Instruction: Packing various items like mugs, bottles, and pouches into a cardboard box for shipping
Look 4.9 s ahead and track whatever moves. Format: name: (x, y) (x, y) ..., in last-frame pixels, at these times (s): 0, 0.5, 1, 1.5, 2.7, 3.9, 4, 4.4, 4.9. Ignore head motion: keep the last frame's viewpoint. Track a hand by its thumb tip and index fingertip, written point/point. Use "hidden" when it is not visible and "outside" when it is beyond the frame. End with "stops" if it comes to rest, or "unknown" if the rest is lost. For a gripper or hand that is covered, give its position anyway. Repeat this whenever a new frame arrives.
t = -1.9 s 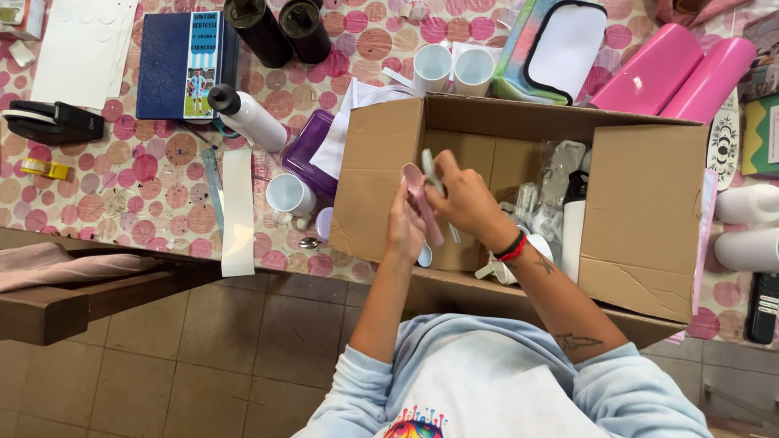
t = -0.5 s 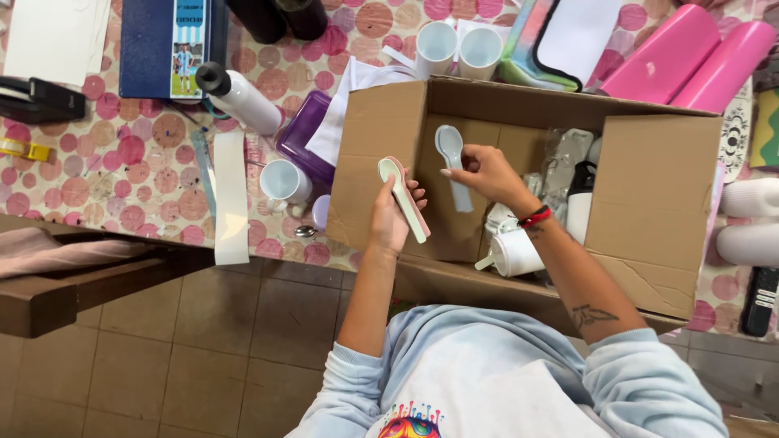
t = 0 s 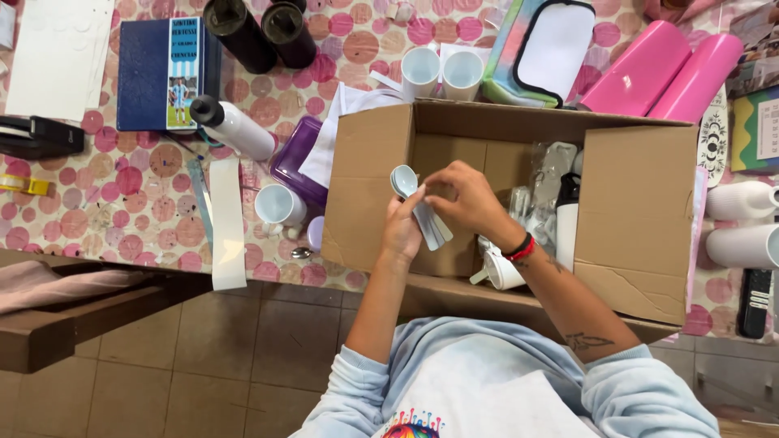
bunch of pastel plastic spoons: (417, 204) (427, 143) (485, 74) (470, 71) stops
white mug: (505, 266) (505, 266) (505, 266) (505, 266) (460, 213) (444, 22) (446, 25) (449, 34) (449, 34)
left hand: (423, 186)/(419, 181) (422, 124)/(421, 128) (395, 174)/(379, 163) (406, 209)/(393, 192) (474, 230)/(452, 203) (450, 235)/(434, 200) (446, 222)/(431, 187) (466, 234)/(456, 196) (485, 259)/(481, 233)
right hand: (428, 204)/(424, 182) (456, 152)/(451, 132) (494, 66)/(494, 59) (505, 69)/(509, 43) (462, 243)/(453, 200) (434, 42)/(443, 1) (437, 44)/(445, 3) (487, 115)/(492, 82) (573, 209)/(580, 195)

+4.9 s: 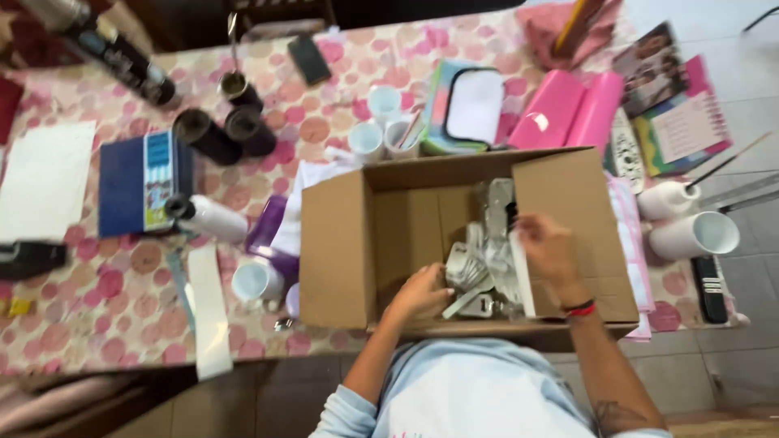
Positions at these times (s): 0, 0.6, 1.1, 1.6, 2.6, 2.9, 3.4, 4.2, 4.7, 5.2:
cardboard box: (456, 243) (476, 246) (477, 237) (466, 243) (481, 243) stops
pale green plastic spoon: (465, 299) (465, 299) (465, 299) (465, 299) (465, 299) (461, 297) (458, 197) (405, 134) hidden hidden
clear bag of white blanks: (463, 265) (463, 265) (467, 266) (467, 265) (463, 261) (450, 260) (450, 260) (450, 260) (459, 259) (462, 242)
left hand: (454, 293)/(447, 269) (460, 285)/(455, 255) (461, 281)/(455, 252) (460, 278)/(455, 249) (458, 277)/(446, 263) (429, 264)/(427, 263) (416, 283)/(414, 275) (416, 270)/(410, 261) (459, 284)/(445, 244) (461, 262)/(448, 242)
right hand: (516, 231)/(518, 218) (551, 258)/(583, 217) (597, 273)/(633, 238) (615, 272)/(628, 249) (482, 274)/(472, 236) (478, 286)/(465, 271) (452, 210)/(455, 209) (448, 163)/(451, 159) (466, 236)/(466, 222) (477, 225)/(476, 209)

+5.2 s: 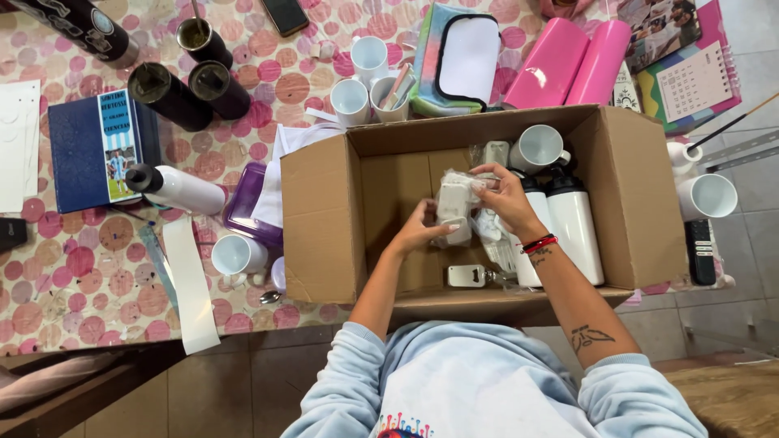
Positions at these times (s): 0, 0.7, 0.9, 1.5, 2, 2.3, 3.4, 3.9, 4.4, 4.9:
clear bag of white blanks: (456, 207) (359, 144) (293, 94) (327, 113) (320, 110) stops
clear bag of white blanks: (495, 240) (495, 240) (495, 240) (495, 240) (495, 240) (487, 227) (440, 214) (271, 112) (291, 120) (289, 115)
left hand: (455, 227)/(441, 207) (367, 131)/(360, 129) (294, 78)/(286, 71) (329, 109)/(319, 96) (328, 132)/(316, 109) (395, 194)/(384, 170) (442, 223)/(442, 218) (288, 112)/(259, 95) (303, 135)/(281, 115) (311, 132)/(281, 94)
right hand: (472, 188)/(471, 171) (472, 198)/(476, 180) (478, 232)/(481, 215) (486, 224)/(493, 212) (498, 224)/(512, 199) (473, 243)/(476, 207) (457, 210)/(455, 157) (489, 214)/(497, 180) (504, 217)/(514, 189) (464, 272)/(459, 246)

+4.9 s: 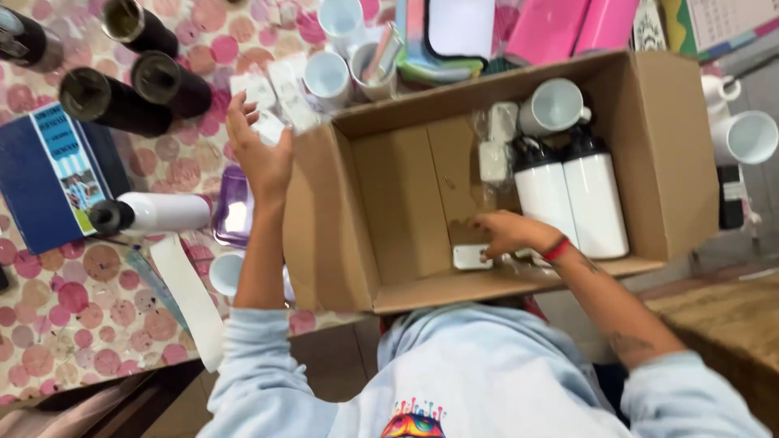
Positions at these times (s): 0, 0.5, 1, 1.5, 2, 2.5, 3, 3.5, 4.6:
white bottle opener keychain: (472, 257) (459, 247) (450, 245) (310, 165) (284, 126) (273, 131) (273, 131) (273, 131) hidden
small clear bag of white blanks: (497, 144) (497, 144) (497, 144) (497, 144) (497, 144) (503, 137) (473, 175) (461, 204) (224, 72)
left hand: (289, 131)/(243, 93) (444, 259)/(444, 226) (454, 249)/(445, 238) (314, 175)/(291, 153) (285, 135)/(270, 125) (320, 169)/(279, 144) (431, 234)/(409, 205) (445, 210)/(422, 197) (255, 76)/(206, 70)
right hand: (483, 260)/(473, 230) (469, 252)/(463, 250) (471, 232)/(470, 208) (459, 272)/(449, 261) (598, 219)/(630, 195) (469, 191)/(492, 150) (466, 188)/(489, 157) (437, 199)/(466, 159) (540, 255)/(536, 234)

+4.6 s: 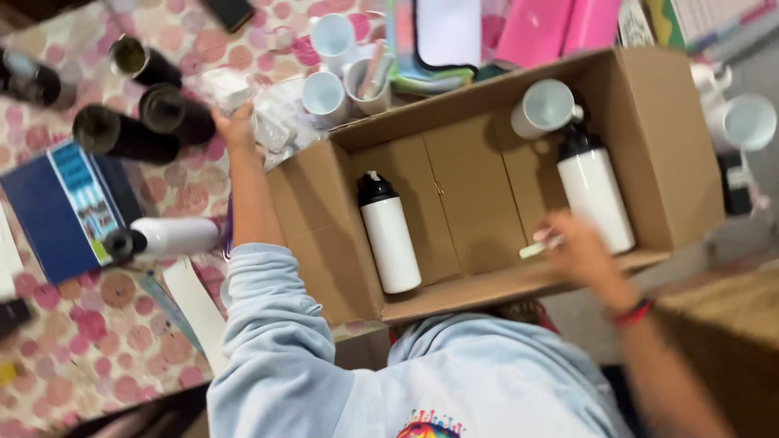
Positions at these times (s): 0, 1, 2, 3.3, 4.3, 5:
small clear bag of white blanks: (229, 94) (266, 113) stops
pale green plastic spoon: (536, 249) (544, 254) (381, 20) (378, 59) hidden hidden
white bottle with black lid: (389, 235) (389, 235) (384, 238) (392, 228) (355, 226) (127, 150)
white bottle with black lid: (594, 191) (594, 191) (594, 191) (590, 191) (552, 180) (166, 142)
left hand: (259, 96)/(212, 93) (346, 232)/(298, 218) (413, 271)/(391, 251) (415, 245)/(379, 209) (337, 205)/(307, 180) (155, 141)/(79, 138)
right hand: (546, 248)/(540, 226) (556, 250)/(557, 244) (382, 3)/outside (558, 185)/(614, 130) (531, 173)/(590, 120) (158, 174)/(120, 108)

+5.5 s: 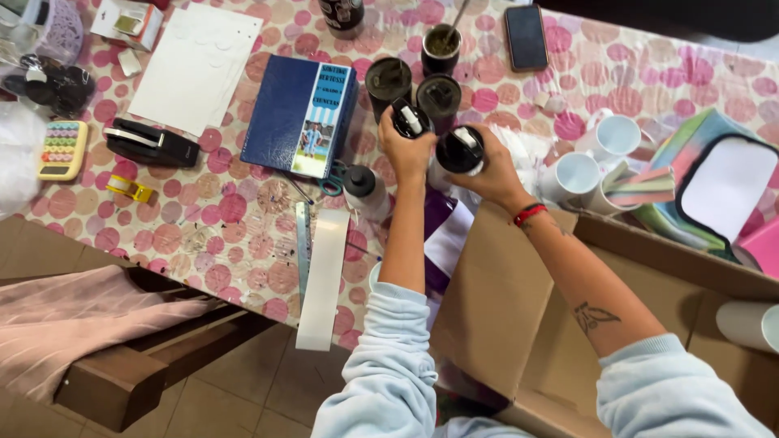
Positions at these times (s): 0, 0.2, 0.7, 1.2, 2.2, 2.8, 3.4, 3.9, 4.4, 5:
cardboard box: (645, 341) (645, 341) (645, 341) (645, 341) (645, 341) (668, 363) (657, 361) (630, 335) (614, 347) (623, 303)
white mug: (752, 326) (752, 326) (752, 326) (739, 327) (512, 164) (496, 166) stops
left hand: (430, 139)/(394, 106) (422, 136)/(387, 102) (512, 292)/(500, 260) (499, 346)/(489, 314) (443, 354)/(433, 330) (455, 370)/(440, 349) outside outside outside/(494, 434) (557, 433)/(526, 394)
right hand: (443, 175)/(463, 123) (456, 183)/(481, 129) (697, 335)/(712, 328) (736, 356)/(758, 358) (511, 192)/(522, 185) (579, 234)/(582, 204) outside outside outside outside

